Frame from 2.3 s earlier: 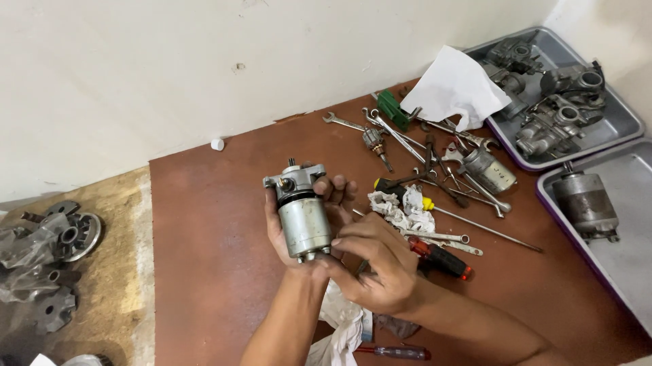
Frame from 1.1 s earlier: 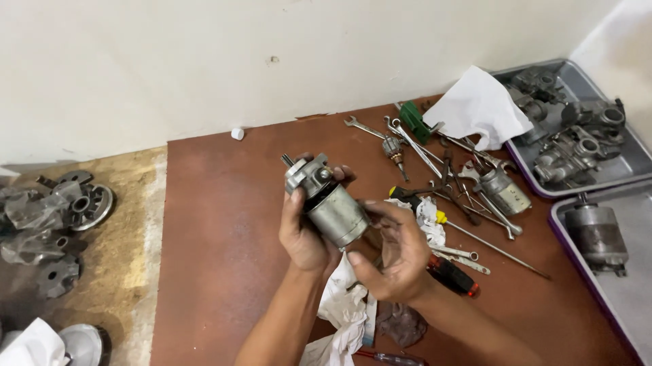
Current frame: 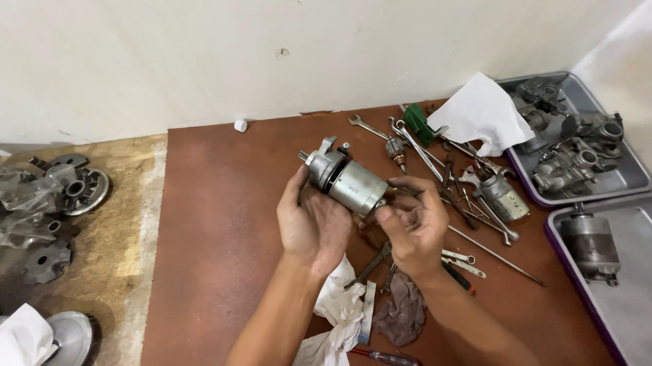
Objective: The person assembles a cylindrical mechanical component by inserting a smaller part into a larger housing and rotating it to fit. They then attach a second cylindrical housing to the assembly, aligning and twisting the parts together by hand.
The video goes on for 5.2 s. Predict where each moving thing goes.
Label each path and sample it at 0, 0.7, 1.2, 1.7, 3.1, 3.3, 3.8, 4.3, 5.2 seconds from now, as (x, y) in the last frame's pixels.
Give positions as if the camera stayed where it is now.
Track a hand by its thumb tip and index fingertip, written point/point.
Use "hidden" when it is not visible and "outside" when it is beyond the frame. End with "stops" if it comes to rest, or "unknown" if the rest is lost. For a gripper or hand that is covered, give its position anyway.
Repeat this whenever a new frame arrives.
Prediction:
silver cylindrical starter motor: (346, 181) (352, 181) (355, 182) (362, 183) (363, 184) (366, 184) (367, 185) (367, 187) (357, 197)
left hand: (297, 160)/(331, 156) (319, 168)/(331, 161) (329, 173)/(330, 163) (329, 174)/(338, 156) (330, 191)/(336, 165) (336, 198)/(344, 156) (335, 200)/(356, 152) (337, 210)/(347, 151) (310, 177)/(321, 147)
right hand: (380, 207)/(394, 179) (384, 197)/(389, 190) (383, 201)/(391, 201) (392, 205)/(398, 207) (373, 219)/(401, 198) (375, 216)/(403, 199) (380, 219)/(406, 198) (387, 224)/(406, 207) (365, 236)/(389, 224)

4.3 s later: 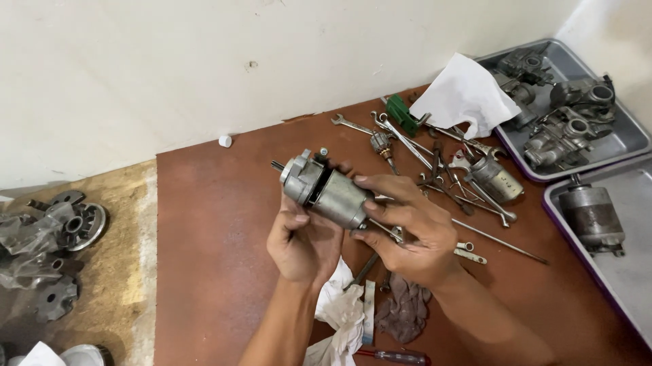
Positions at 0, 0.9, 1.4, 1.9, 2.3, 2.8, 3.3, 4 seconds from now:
silver cylindrical starter motor: (328, 192) (318, 205) (320, 204) (313, 206) (303, 207) (299, 203) (303, 198) (305, 200)
left hand: (304, 219)/(306, 158) (266, 192)/(278, 159) (279, 198)/(282, 170) (271, 185)/(286, 171) (263, 187)/(284, 169) (263, 199)/(269, 174) (263, 194)/(268, 173) (269, 200)/(266, 174)
right hand: (352, 228)/(364, 209) (334, 242)/(352, 228) (332, 237)/(347, 222) (322, 243)/(332, 230) (325, 250)/(328, 233) (327, 235)/(330, 233) (320, 234)/(336, 226) (335, 222)/(332, 236)

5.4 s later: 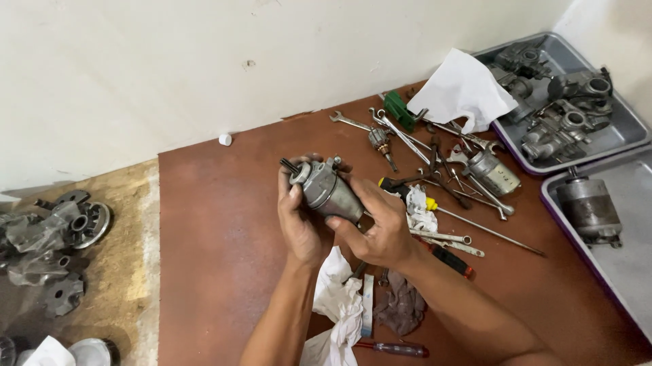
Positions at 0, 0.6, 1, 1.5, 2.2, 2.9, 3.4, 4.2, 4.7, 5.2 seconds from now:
silver cylindrical starter motor: (327, 192) (327, 203) (335, 203) (328, 191) (334, 187) (302, 200) (304, 201) (302, 199) (304, 202) (298, 205)
left hand: (295, 187)/(304, 160) (268, 183)/(320, 156) (283, 199)/(345, 166) (291, 170)/(315, 172) (292, 168)/(331, 159) (259, 190)/(294, 168) (254, 198)/(291, 172) (256, 194)/(287, 172) (253, 198)/(291, 172) (248, 206)/(285, 178)
right hand: (328, 215)/(340, 180) (338, 222)/(323, 218) (340, 216)/(329, 216) (328, 222)/(332, 169) (340, 224)/(347, 180) (339, 210)/(343, 202) (345, 202)/(345, 204) (346, 204)/(349, 197) (341, 209)/(345, 213) (341, 211)/(343, 209)

